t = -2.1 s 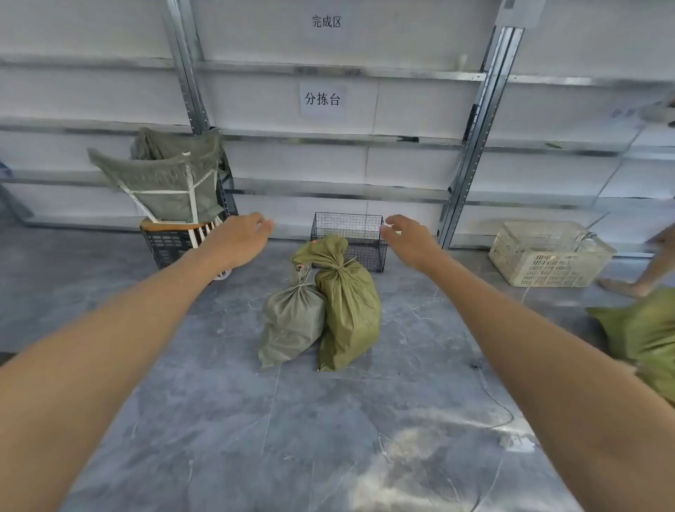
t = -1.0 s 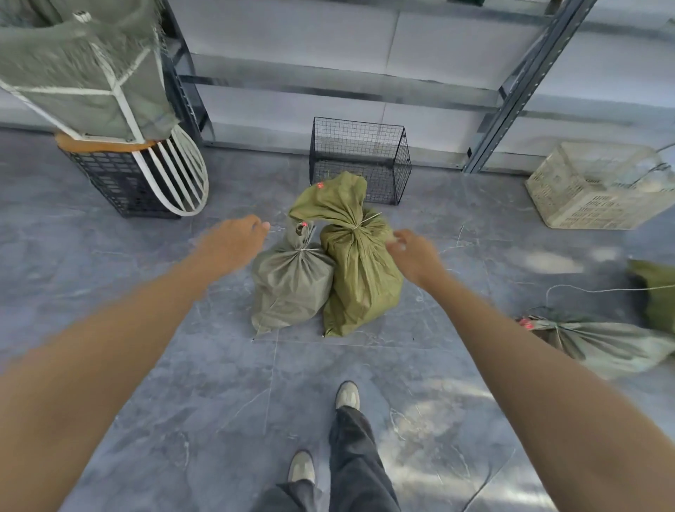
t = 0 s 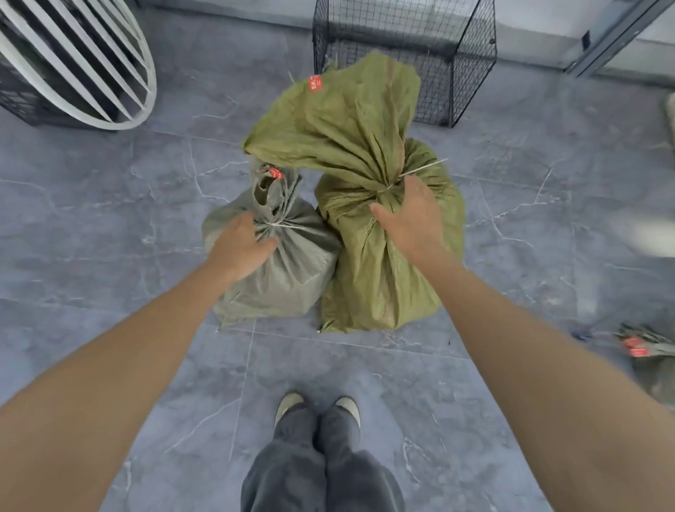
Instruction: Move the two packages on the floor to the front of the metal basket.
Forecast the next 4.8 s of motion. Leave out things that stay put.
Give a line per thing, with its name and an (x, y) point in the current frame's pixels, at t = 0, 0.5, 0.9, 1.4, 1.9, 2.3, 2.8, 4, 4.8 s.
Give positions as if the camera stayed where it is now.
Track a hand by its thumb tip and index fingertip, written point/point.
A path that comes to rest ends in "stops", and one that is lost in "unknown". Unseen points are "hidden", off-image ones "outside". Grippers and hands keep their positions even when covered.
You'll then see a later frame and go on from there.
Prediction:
olive green woven sack: (380, 232) (380, 233) (381, 231) (433, 243) (519, 204) (533, 155) (510, 109) (445, 116) (439, 35)
grey woven sack: (276, 264) (279, 262) (280, 264) (255, 251) (199, 107) (325, 0) outside (391, 2) outside
white zip tie: (406, 174) (401, 170) (432, 178) (622, 91) outside outside outside hidden (490, 13)
left hand: (277, 237)/(264, 223) (293, 240)/(277, 249) (282, 238)/(274, 247) (237, 147)/(218, 154) outside outside outside (378, 10)/(362, 23) outside
right hand: (373, 202)/(404, 180) (365, 195)/(395, 175) (397, 202)/(410, 199) (526, 156)/(535, 157) outside outside outside (474, 17)/(485, 32) outside

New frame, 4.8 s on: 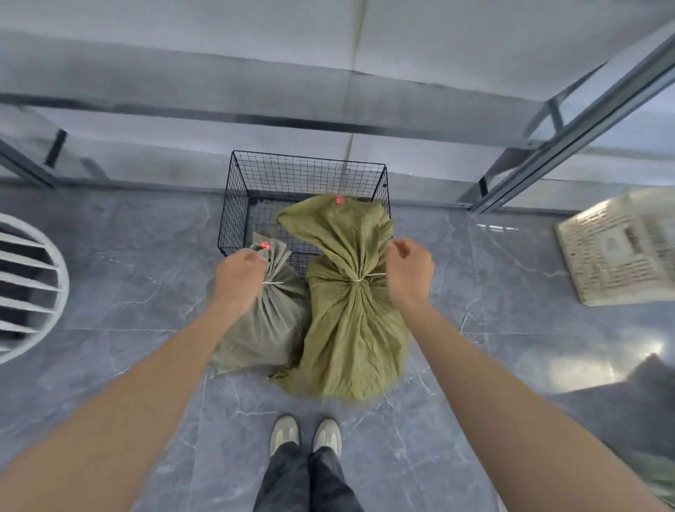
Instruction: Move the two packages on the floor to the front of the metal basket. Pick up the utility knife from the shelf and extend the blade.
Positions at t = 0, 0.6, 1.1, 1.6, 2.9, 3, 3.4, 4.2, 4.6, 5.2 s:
left hand: (258, 256)/(264, 263) outside outside outside outside outside outside outside outside outside
right hand: (393, 244)/(384, 243) (524, 44)/(520, 35) outside outside outside outside outside outside outside outside

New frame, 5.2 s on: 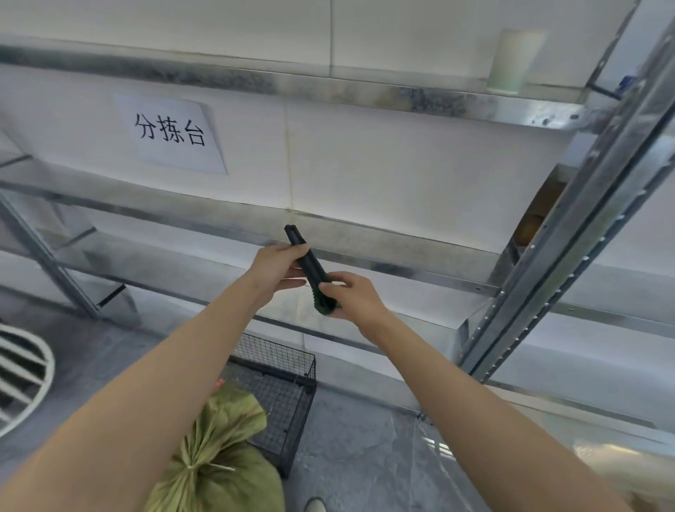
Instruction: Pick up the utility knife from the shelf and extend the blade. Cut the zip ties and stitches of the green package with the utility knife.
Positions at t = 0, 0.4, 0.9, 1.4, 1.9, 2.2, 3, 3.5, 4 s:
green and black utility knife: (312, 271) (257, 327) (132, 388) (4, 508) outside outside outside outside (206, 499)
left hand: (309, 247)/(310, 253) (253, 299)/(258, 306) (121, 358)/(133, 366) outside/(14, 479) outside outside (76, 484)/(92, 489) (172, 465)/(175, 470) (204, 453)/(201, 452)
right hand: (320, 288)/(318, 281) (262, 358)/(255, 352) (118, 417)/(116, 427) outside outside outside outside (199, 497)/(192, 506) (197, 488)/(203, 486)

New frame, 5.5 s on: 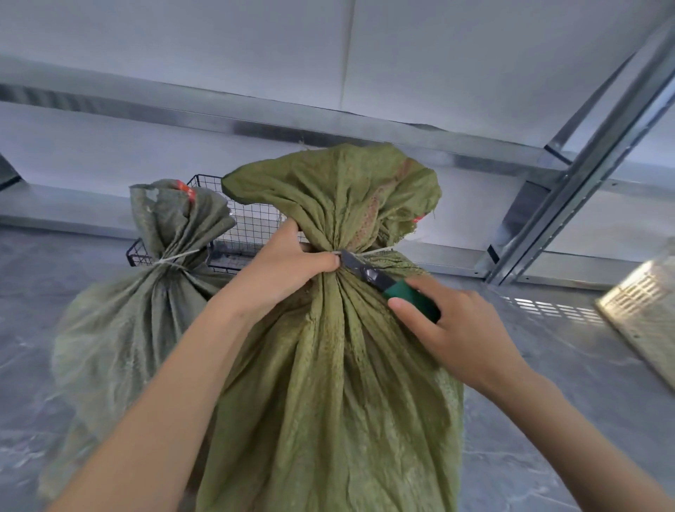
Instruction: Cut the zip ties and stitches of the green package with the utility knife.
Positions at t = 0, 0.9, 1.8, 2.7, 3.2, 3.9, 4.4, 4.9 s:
olive green woven sack: (337, 359) (337, 361) (334, 359) (349, 370) (357, 366) (360, 351) (361, 345) (361, 341)
green and black utility knife: (401, 291) (393, 286) (384, 324) (380, 298) (357, 286) (409, 270) (445, 311) (494, 273)
left hand: (346, 262)/(332, 233) (336, 253)/(327, 235) (332, 219)/(318, 229) (335, 233)/(338, 241) (330, 235)/(339, 243) (332, 225)/(343, 231) (326, 222)/(337, 224) (335, 220)/(353, 222)
right hand: (391, 298)/(392, 290) (384, 290)/(394, 280) (350, 321)/(359, 331) (334, 266)/(357, 288) (324, 250)/(341, 279) (379, 224)/(373, 253) (394, 295)/(407, 319) (442, 250)/(437, 266)

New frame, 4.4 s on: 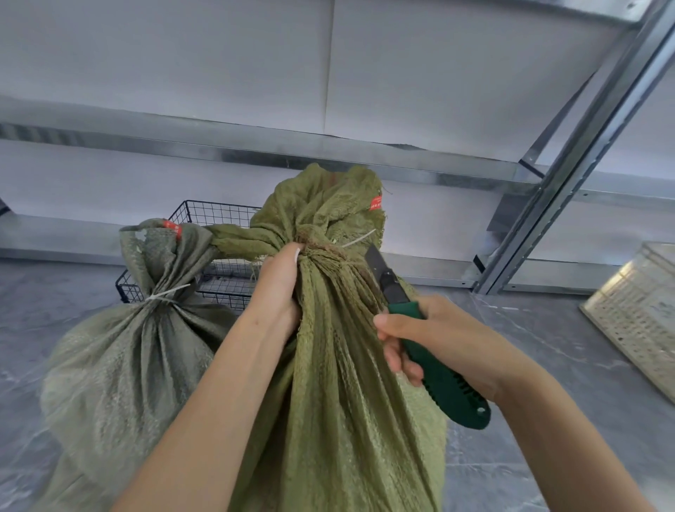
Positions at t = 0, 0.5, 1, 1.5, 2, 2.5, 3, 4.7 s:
olive green woven sack: (348, 364) (350, 361) (350, 354) (349, 358) (349, 364) (350, 376) (292, 364) hidden
green and black utility knife: (417, 333) (461, 295) (384, 257) (400, 259) (401, 273) (451, 295) (537, 419) hidden
white zip tie: (353, 241) (353, 241) (343, 248) (354, 247) (359, 249) (390, 249) (506, 368) (513, 474)
left hand: (308, 250)/(319, 250) (315, 248)/(332, 249) (325, 244)/(358, 260) (312, 239)/(337, 245) (313, 254)/(315, 250) (323, 242)/(336, 240) (279, 234)/(281, 228) unknown
right hand: (369, 320)/(382, 342) (413, 274)/(410, 289) (351, 244)/(354, 246) (375, 234)/(372, 240) (363, 247)/(366, 251) (426, 263)/(427, 260) (524, 388)/(520, 387) unknown

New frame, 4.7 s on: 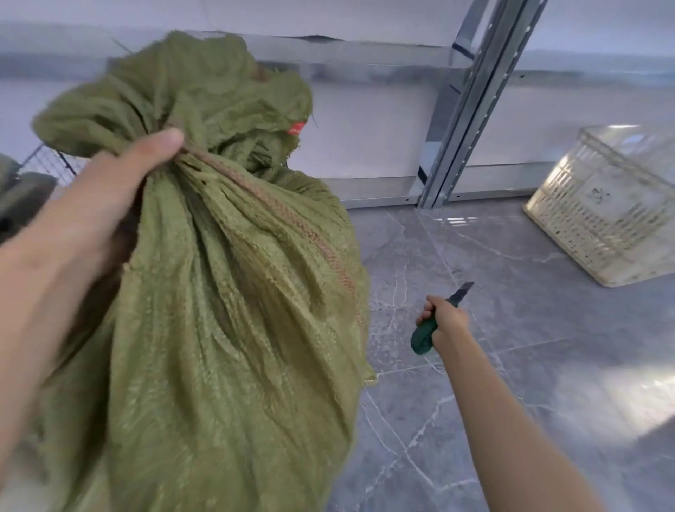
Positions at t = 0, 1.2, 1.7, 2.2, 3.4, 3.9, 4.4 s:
olive green woven sack: hidden (168, 217) (155, 154) (108, 112) (13, 132) outside outside
green and black utility knife: hidden (292, 63) (333, 43) outside outside outside outside

